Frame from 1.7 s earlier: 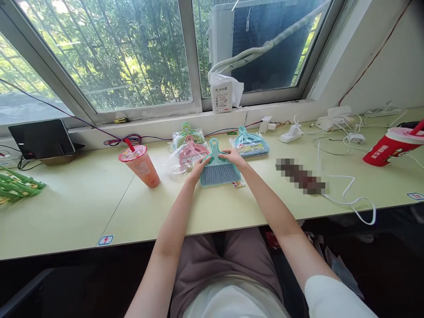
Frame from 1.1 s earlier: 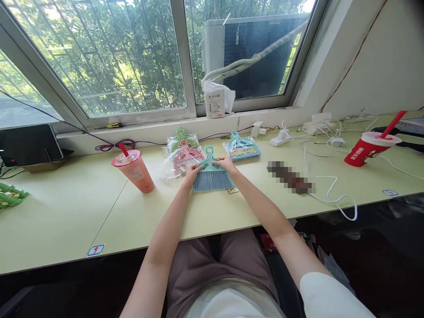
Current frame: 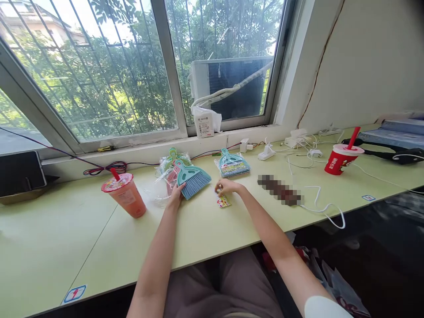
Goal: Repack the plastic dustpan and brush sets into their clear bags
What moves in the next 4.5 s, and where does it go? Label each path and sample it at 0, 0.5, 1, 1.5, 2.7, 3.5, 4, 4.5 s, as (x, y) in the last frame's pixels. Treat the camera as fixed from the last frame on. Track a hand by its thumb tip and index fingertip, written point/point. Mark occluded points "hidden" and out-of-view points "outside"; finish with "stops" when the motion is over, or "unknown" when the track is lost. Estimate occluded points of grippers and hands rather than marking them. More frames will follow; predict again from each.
teal dustpan and brush set: (191, 178) (192, 179) (193, 179) (192, 179) (199, 177) (198, 176) (196, 174) (204, 173)
colorful paper label card: (223, 201) (221, 201) (227, 196) (226, 200) (205, 184) (201, 184) (197, 182) (201, 180)
left hand: (186, 182)/(183, 178) (186, 182)/(184, 178) (187, 182)/(185, 179) (186, 182)/(184, 179) (193, 180)/(193, 178) (197, 186)/(192, 178) (196, 184)/(190, 178) (185, 177)/(187, 175)
right hand: (217, 196)/(214, 191) (212, 195)/(210, 190) (216, 196)/(213, 191) (216, 198)/(213, 191) (211, 177)/(215, 177) (211, 176)/(216, 179) (206, 178)/(206, 177) (210, 179)/(213, 176)

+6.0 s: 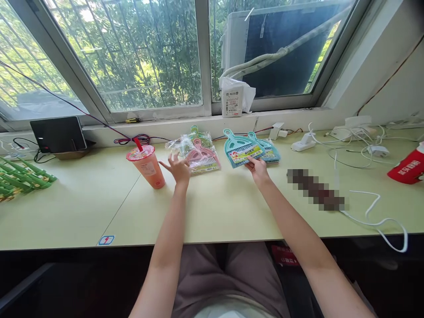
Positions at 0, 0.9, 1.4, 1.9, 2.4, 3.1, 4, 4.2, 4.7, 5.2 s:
teal dustpan and brush set: (241, 148) (218, 174) (217, 169) (218, 161) (228, 149) (229, 153) (234, 154) (225, 152) (238, 149) (228, 157)
colorful paper label card: (246, 155) (226, 174) (222, 171) (222, 167) (233, 157) (235, 165) (240, 166) (234, 161) (242, 153) (233, 158)
clear plastic bag: (184, 157) (191, 162) (202, 154) (214, 148) (227, 142) (230, 148) (235, 149) (226, 146) (239, 144) (228, 153)
left hand: (185, 165)/(192, 166) (194, 163)/(195, 163) (207, 159)/(210, 160) unknown
right hand: (247, 157)/(251, 155) (229, 172)/(230, 168) (225, 169)/(226, 165) (225, 165)/(228, 163) (234, 160)/(238, 158) (242, 156)/(240, 159) (246, 153)/(243, 159) (237, 155)/(236, 155) (241, 156)/(244, 154) (230, 163)/(234, 162)

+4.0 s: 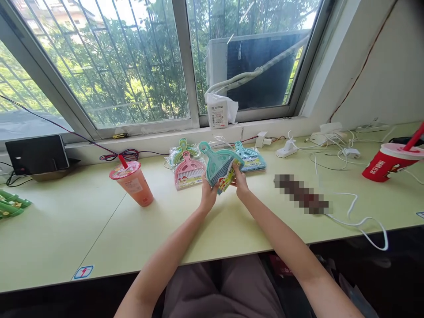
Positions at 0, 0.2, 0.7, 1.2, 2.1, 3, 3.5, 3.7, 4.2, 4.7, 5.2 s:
teal dustpan and brush set: (221, 166) (213, 165) (225, 161) (215, 169) (216, 171) (208, 168) (219, 166) (217, 165) (218, 164) (217, 168) (212, 167)
colorful paper label card: (228, 177) (221, 173) (229, 164) (221, 170) (222, 172) (215, 175) (224, 172) (223, 172) (223, 170) (222, 175) (218, 174)
clear plastic bag: (221, 161) (213, 158) (225, 156) (215, 165) (216, 167) (208, 164) (218, 163) (217, 162) (218, 161) (217, 165) (212, 164)
left hand: (219, 182)/(210, 170) (211, 178)/(201, 168) (223, 183)/(208, 170) (216, 183)/(223, 178) (211, 184)/(217, 180) (202, 174)/(192, 169) (219, 179)/(216, 176) (214, 176)/(211, 172) (214, 176)/(210, 173) (211, 177)/(205, 173) (206, 175)/(200, 172)
right hand: (232, 163)/(230, 169) (224, 166)/(223, 167) (228, 167)/(231, 165) (218, 175)/(223, 173) (219, 175)/(224, 173) (215, 177)/(219, 173) (222, 174)/(227, 171) (221, 174)/(226, 171) (221, 172)/(226, 170) (221, 176)/(226, 175) (216, 178)/(221, 174)

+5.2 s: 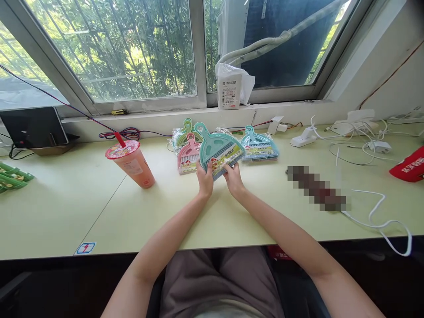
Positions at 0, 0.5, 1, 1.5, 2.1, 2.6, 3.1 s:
left hand: (211, 160)/(205, 156) (214, 160)/(205, 156) (214, 160)/(205, 157) (215, 160)/(204, 154) (215, 160)/(202, 152) (218, 161)/(206, 153) (221, 164)/(208, 155)
right hand: (222, 163)/(228, 160) (219, 164)/(229, 158) (226, 160)/(229, 156) (225, 159)/(228, 156) (226, 155)/(228, 151) (223, 161)/(228, 157) (222, 162)/(229, 156)

